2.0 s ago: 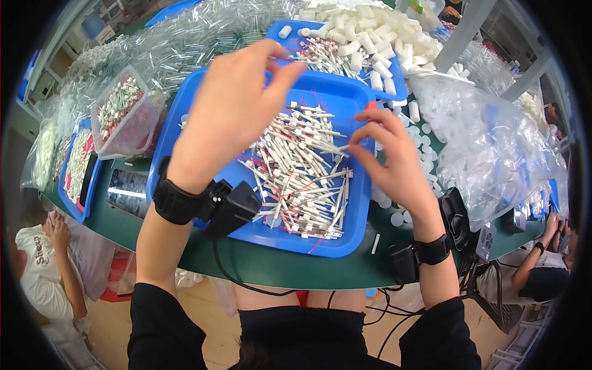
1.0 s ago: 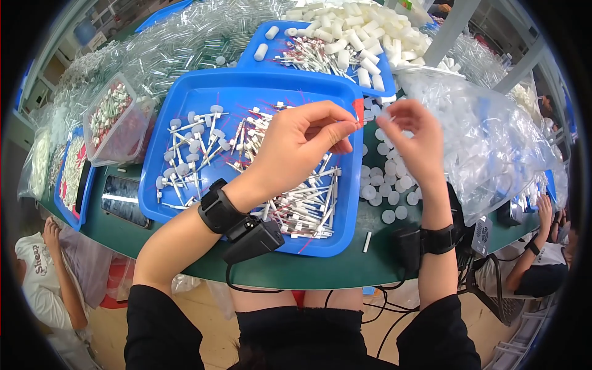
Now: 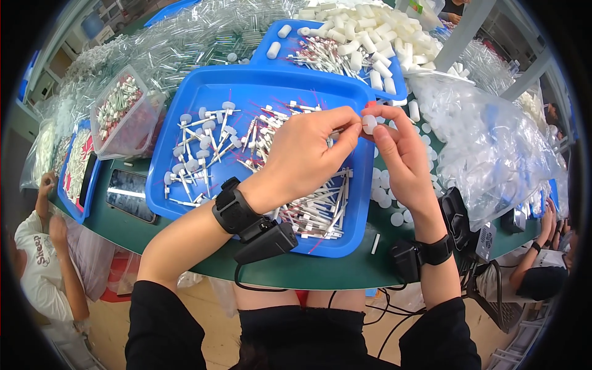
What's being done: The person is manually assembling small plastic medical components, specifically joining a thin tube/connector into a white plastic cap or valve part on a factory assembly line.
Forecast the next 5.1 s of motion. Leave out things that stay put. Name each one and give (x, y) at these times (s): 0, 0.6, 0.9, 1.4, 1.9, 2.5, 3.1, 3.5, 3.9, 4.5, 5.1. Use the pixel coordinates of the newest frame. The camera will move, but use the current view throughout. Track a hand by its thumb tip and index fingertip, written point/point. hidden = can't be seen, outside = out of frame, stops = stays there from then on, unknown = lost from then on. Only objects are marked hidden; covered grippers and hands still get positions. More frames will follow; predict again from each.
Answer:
thin white tube with red wire: (333, 137) (341, 135) (345, 134) (352, 132) (351, 140) (356, 136) hidden hidden hidden hidden hidden
round translucent white cap: (369, 124) (370, 127) (368, 127) (365, 131) (360, 140) (366, 137) (365, 137) (235, 64) hidden hidden hidden
thin white tube with red wire: hidden hidden hidden hidden hidden hidden hidden hidden (334, 144) (340, 111) (333, 130)
round translucent white cap: hidden hidden hidden hidden hidden hidden hidden hidden hidden (391, 138) (379, 120)
left hand: (353, 129)/(355, 131) (353, 132)/(353, 129) (353, 134)/(354, 128) (346, 133)/(349, 128) (342, 143)/(345, 140) (346, 138)/(346, 136) (345, 141)/(349, 140) (234, 70)/(227, 64) (238, 66)/(226, 61) (342, 99)/(351, 100) (353, 127)/(359, 127)
right hand: (376, 129)/(368, 116) (371, 134)/(368, 118) (371, 136)/(367, 114) (368, 142)/(366, 122) (364, 147)/(361, 132) (368, 147)/(366, 131) (364, 149)/(363, 129) (354, 149)/(356, 132) (347, 153)/(351, 149) (387, 133)/(393, 126) (386, 127)/(382, 106)

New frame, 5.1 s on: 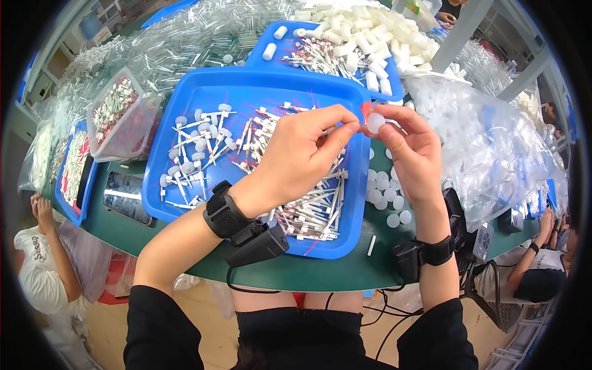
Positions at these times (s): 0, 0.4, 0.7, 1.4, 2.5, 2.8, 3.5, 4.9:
thin white tube with red wire: (328, 132) (331, 140) (333, 144) (349, 132) (346, 142) (345, 144) (344, 134) (350, 146)
round translucent white cap: (375, 122) (365, 132) (367, 133) (365, 133) (354, 141) (353, 143) (356, 129) (359, 145)
left hand: (349, 129)/(355, 129) (346, 136)/(349, 130) (348, 140)/(350, 137) (342, 137)/(352, 125) (325, 145)/(342, 139) (335, 142)/(342, 143) (343, 136)/(345, 132) (342, 146)/(346, 143)
right hand: (382, 129)/(378, 108) (367, 145)/(367, 118) (367, 146)/(368, 119) (365, 146)/(365, 121) (355, 150)/(354, 131) (355, 152)/(356, 133) (367, 140)/(376, 128) (360, 156)/(361, 136)

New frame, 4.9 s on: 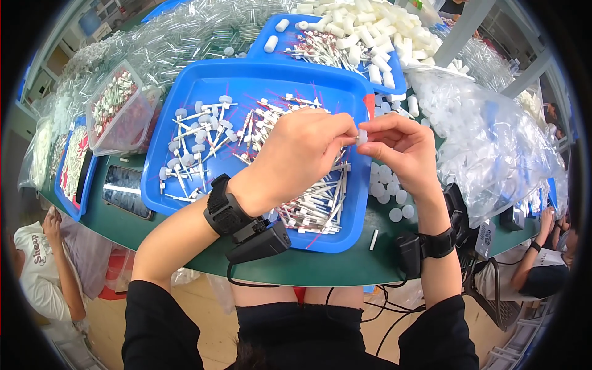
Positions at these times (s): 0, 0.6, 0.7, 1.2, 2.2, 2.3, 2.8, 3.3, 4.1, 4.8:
thin white tube with red wire: hidden hidden hidden (331, 120) (347, 137) (341, 143) hidden hidden hidden (353, 132)
round translucent white cap: hidden hidden hidden hidden (387, 122) (385, 120) (372, 126) (368, 133) stops
left hand: (344, 138)/(349, 135) (215, 91)/(208, 83) (263, 96)/(264, 82) (318, 109)/(314, 108) (349, 119)/(341, 138) (352, 122)/(351, 140) (352, 136)/(343, 149) (350, 137)/(339, 144) (349, 139)/(342, 143) (341, 130)/(348, 130)
right hand: (363, 148)/(364, 128) (387, 123)/(392, 109) (393, 130)/(398, 117) (390, 142)/(395, 136) (383, 129)/(380, 100) (381, 130)/(377, 102) (371, 137)/(368, 112) (364, 145)/(366, 118) (365, 148)/(365, 121) (364, 141)/(365, 121)

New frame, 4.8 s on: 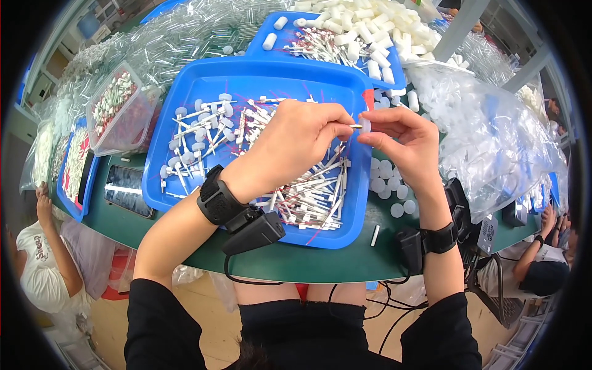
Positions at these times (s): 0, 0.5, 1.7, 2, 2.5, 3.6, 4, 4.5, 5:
thin white tube with red wire: (352, 127) (349, 132) (246, 84) stops
round translucent white cap: (365, 126) (360, 131) (228, 81) stops
thin white tube with red wire: hidden hidden hidden (329, 91) (339, 108) (335, 137) hidden hidden hidden
round translucent white cap: hidden hidden hidden hidden (392, 109) (385, 108) (372, 116) (367, 119) (360, 124)
left hand: (340, 125)/(347, 126) (335, 133)/(346, 130) (314, 121)/(322, 107) (317, 102)/(313, 94) (342, 113)/(350, 106) (351, 122)/(352, 124) (350, 119)/(353, 121) (346, 123)/(348, 121) (343, 126)/(348, 122)
right hand: (364, 136)/(365, 116) (360, 141)/(360, 124) (380, 139)/(376, 127) (381, 153)/(376, 136) (394, 112)/(389, 94) (388, 112)/(377, 93) (373, 128)/(369, 102) (368, 133)/(366, 109) (361, 137)/(362, 112)

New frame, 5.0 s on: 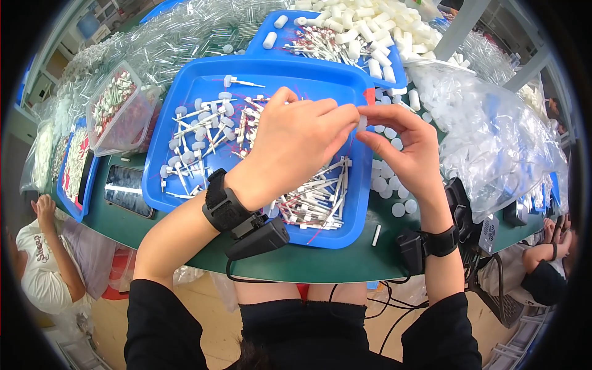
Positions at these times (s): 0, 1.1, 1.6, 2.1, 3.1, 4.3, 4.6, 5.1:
round translucent white cap: (362, 123) (363, 126) (361, 126) (358, 121) (239, 98) stops
round translucent white cap: hidden hidden hidden hidden hidden (383, 104) (391, 103) (369, 119)
left hand: (345, 125)/(350, 121) (341, 126)/(344, 125) (339, 123)/(344, 125) (336, 116)/(337, 117) (346, 123)/(334, 121) (331, 112)/(341, 112) (329, 112)/(346, 110) (351, 119)/(350, 127)
right hand: (362, 137)/(364, 112) (364, 139)/(362, 115) (362, 137)/(361, 118) (360, 131)/(359, 111) (370, 148)/(371, 125) (391, 113)/(384, 96) (397, 112)/(390, 91) (374, 133)/(372, 106)

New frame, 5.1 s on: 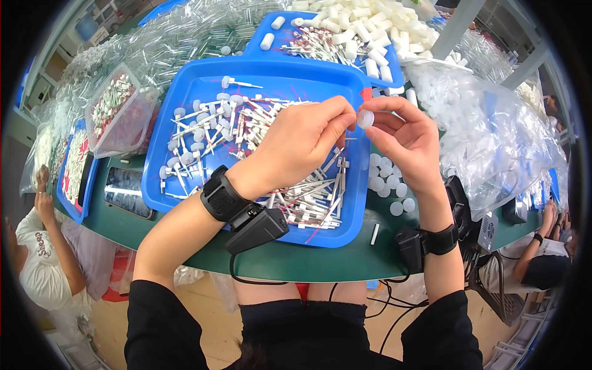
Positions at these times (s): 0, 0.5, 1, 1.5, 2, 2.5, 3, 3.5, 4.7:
round translucent white cap: (365, 118) (364, 122) (359, 126) (360, 124) (358, 123) (352, 127) (322, 82) hidden (252, 98)
thin white tube with red wire: (334, 139) (334, 139) (334, 139) (334, 139) (334, 139) (334, 139) (334, 139) (384, 93) (330, 121)
left hand: (347, 118)/(347, 126) (344, 126)/(342, 127) (343, 129)/(339, 127) (336, 125)/(354, 94) (337, 123)/(342, 120) (329, 126)/(337, 125) (301, 90)/(303, 89) (287, 46)/(287, 32) (346, 118)/(348, 128)
right hand: (370, 132)/(368, 105) (369, 135)/(366, 108) (364, 138)/(361, 114) (366, 137)/(364, 113) (363, 135)/(360, 111) (358, 136)/(353, 117) (354, 130)/(356, 109) (387, 112)/(381, 113) (382, 117)/(376, 100)

